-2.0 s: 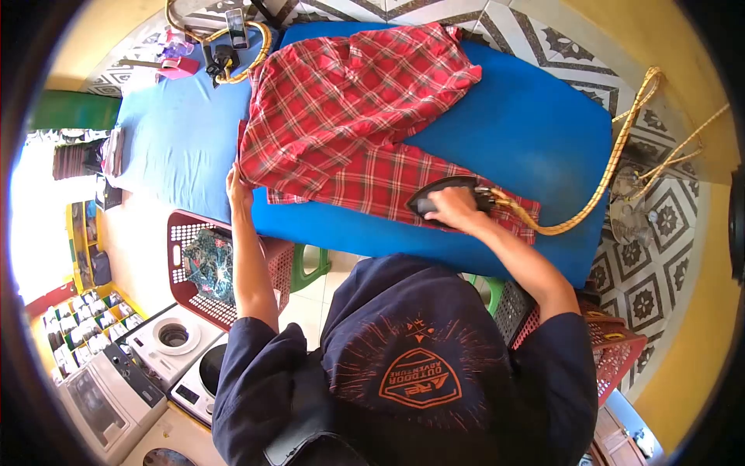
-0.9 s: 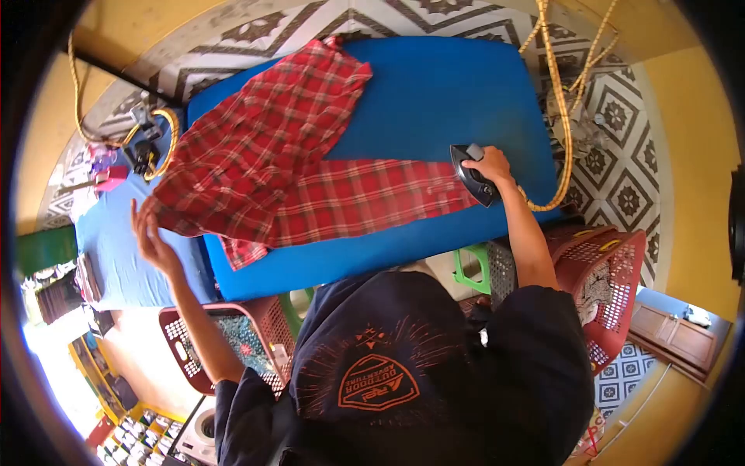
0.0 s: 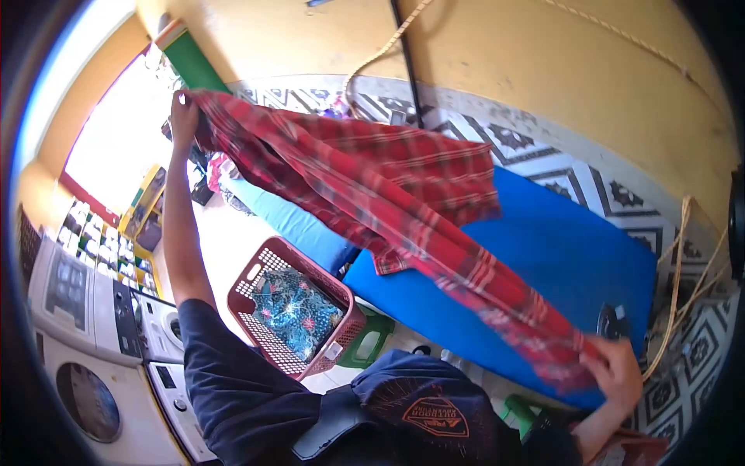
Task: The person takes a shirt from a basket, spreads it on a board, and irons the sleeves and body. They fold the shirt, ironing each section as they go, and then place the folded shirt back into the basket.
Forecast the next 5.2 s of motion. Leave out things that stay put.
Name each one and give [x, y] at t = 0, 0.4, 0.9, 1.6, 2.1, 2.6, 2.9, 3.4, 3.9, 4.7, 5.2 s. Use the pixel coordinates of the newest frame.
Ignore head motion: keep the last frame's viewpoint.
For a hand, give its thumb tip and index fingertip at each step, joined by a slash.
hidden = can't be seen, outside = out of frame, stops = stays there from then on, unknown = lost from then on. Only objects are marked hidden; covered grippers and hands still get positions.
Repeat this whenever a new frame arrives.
red plaid shirt: [367, 186] [347, 186] [473, 253] [451, 228] [443, 235] [437, 239] [442, 232] [458, 234] [466, 237] stops
left hand: [195, 94]/[191, 92] [323, 5]/[331, 2] [556, 206]/[560, 198] [495, 259]/[488, 257] [374, 232]/[366, 233] [373, 195]/[366, 195] [358, 210]/[352, 209] [520, 261]/[529, 253] [536, 253]/[535, 253] [534, 255]/[527, 256] [534, 258]/[530, 258]
right hand: [581, 362]/[582, 342] [542, 462]/[552, 440] outside [514, 253]/[515, 248] [532, 265]/[537, 264] [532, 238]/[548, 245] [529, 242]/[533, 243] [531, 250]/[533, 251] [539, 252]/[543, 246] [540, 252]/[547, 247] [539, 253]/[551, 247]

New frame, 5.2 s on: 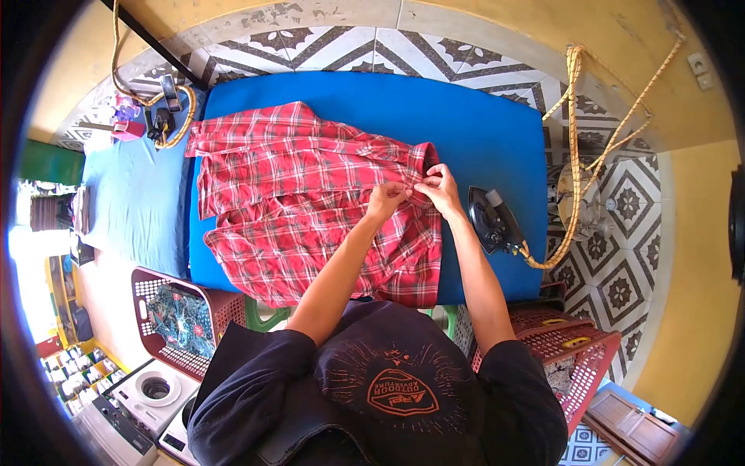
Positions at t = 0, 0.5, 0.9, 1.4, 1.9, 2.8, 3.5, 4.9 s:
red plaid shirt: [317, 198] [316, 200] [312, 201] [311, 201] [311, 201] [315, 200] [309, 202] [298, 198]
left hand: [411, 192]/[406, 190] [392, 210]/[390, 205] [389, 206]/[387, 200] [386, 198]/[384, 192] [386, 189]/[383, 184] [361, 208]/[360, 204] [356, 200]/[353, 194] [320, 208]/[319, 204]
right hand: [415, 186]/[428, 172] [409, 181]/[412, 174] [389, 189]/[390, 186] [391, 191]/[393, 189] [393, 186]/[394, 185] [364, 185]/[366, 190] [362, 193]/[368, 195] [329, 200]/[331, 201]

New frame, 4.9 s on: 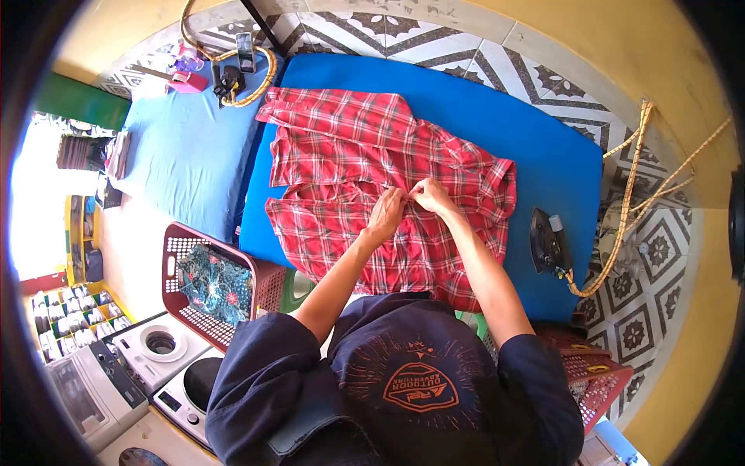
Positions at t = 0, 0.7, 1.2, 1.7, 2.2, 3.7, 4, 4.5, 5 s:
red plaid shirt: [382, 186] [382, 183] [376, 181] [370, 177] [366, 177] [363, 174] [359, 170] [365, 180] [360, 183]
left hand: [404, 201]/[405, 197] [410, 197]/[410, 191] [373, 207]/[371, 203] [369, 199]/[369, 193] [368, 194]/[365, 188] [332, 190]/[330, 184] [334, 185]/[333, 181] [315, 202]/[317, 198] [299, 199]/[297, 196]
right hand: [411, 195]/[411, 196] [417, 195]/[418, 193] [377, 183]/[379, 184] [378, 181]/[380, 185] [379, 190]/[380, 191] [345, 182]/[350, 185] [342, 186]/[347, 185] [325, 179]/[325, 178] [321, 171]/[325, 169]

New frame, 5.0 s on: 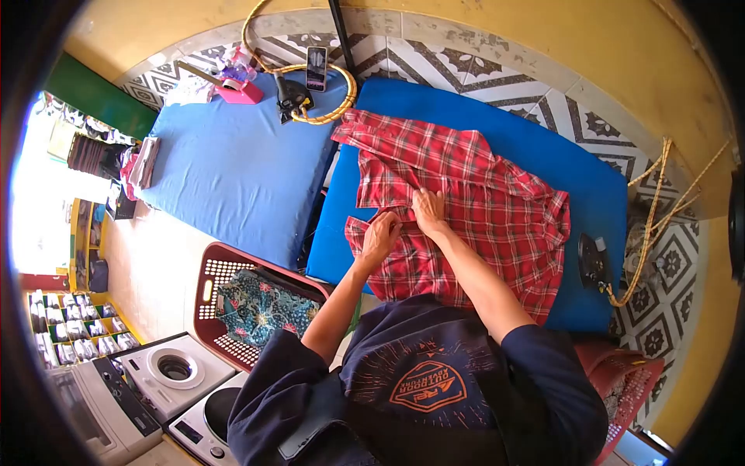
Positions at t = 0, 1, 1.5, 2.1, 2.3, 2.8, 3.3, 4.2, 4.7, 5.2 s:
red plaid shirt: [459, 212] [457, 208] [454, 210] [458, 216] [460, 215] [485, 227] [481, 230] [633, 304] [671, 294] [521, 220]
left hand: [401, 225]/[398, 222] [404, 216]/[402, 212] [367, 232]/[366, 231] [368, 221]/[365, 216] [365, 219]/[364, 214] [381, 223]/[376, 221] [516, 173]/[517, 167] [655, 134]/[654, 123] [650, 70]/[656, 73] [466, 78]/[471, 69]
right hand: [413, 198]/[415, 198] [410, 211]/[410, 210] [383, 200]/[386, 202] [370, 214]/[374, 216] [369, 218]/[369, 218] [410, 227]/[413, 217] [561, 287]/[563, 292] [679, 405]/[682, 398] outside [435, 334]/[452, 310]

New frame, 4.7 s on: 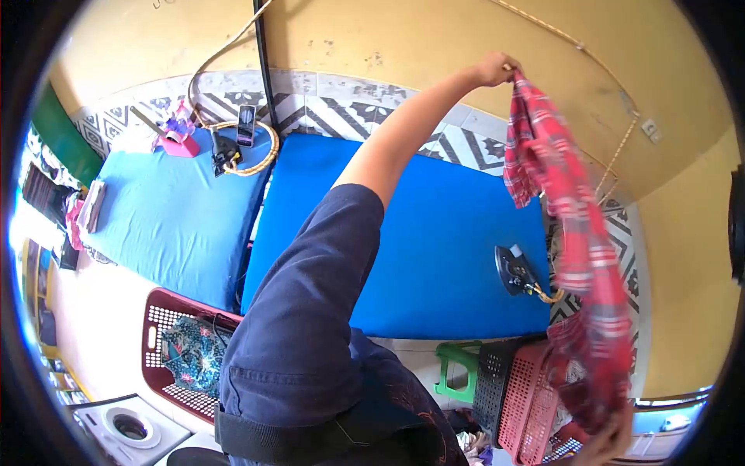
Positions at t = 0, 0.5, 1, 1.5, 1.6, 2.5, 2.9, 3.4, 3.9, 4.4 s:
red plaid shirt: [582, 245] [427, 235] [418, 253] [412, 249] [408, 253] [397, 251] [395, 259] [392, 265] [392, 265] [389, 257]
left hand: [515, 76]/[522, 77] [369, 123]/[373, 116] [296, 270]/[289, 269] [319, 303]/[319, 304] [316, 312]/[315, 312] [334, 221]/[328, 214] [346, 158]/[341, 161] [371, 191]/[366, 177] [357, 252]/[350, 235] [320, 299]/[311, 303]
right hand: [615, 412]/[628, 397] [360, 333]/[371, 309] [489, 320]/[489, 319] [476, 292]/[474, 293] [481, 301]/[477, 299] [485, 214]/[487, 210] [476, 176]/[480, 182] [451, 205]/[459, 192] [513, 250]/[522, 244] [513, 253]/[518, 249]

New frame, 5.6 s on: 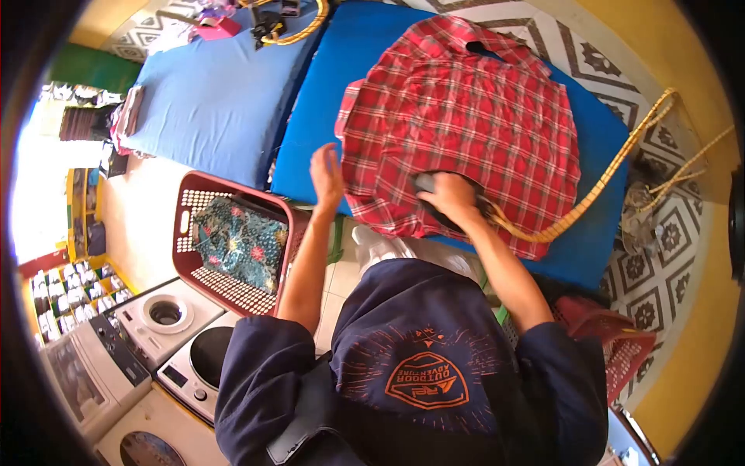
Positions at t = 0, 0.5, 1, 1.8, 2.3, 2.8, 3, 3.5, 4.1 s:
black steam iron with yellow hose: [452, 198] [555, 235] [402, 147] [510, 172] [467, 140] [565, 174] [483, 127] [471, 104] [500, 109]
left hand: [328, 151]/[327, 145] [280, 154]/[274, 154] [280, 143]/[277, 145] [294, 120]/[288, 118] [349, 94]/[343, 106] [343, 94]/[344, 106] [348, 93]/[344, 108] stops
right hand: [423, 197]/[437, 187] [549, 217]/[559, 215] [375, 148]/[390, 137] [504, 150]/[516, 147] [447, 117]/[464, 118] [562, 147]/[574, 154] [472, 106]/[488, 103] [455, 79]/[474, 81] [488, 88]/[499, 85]

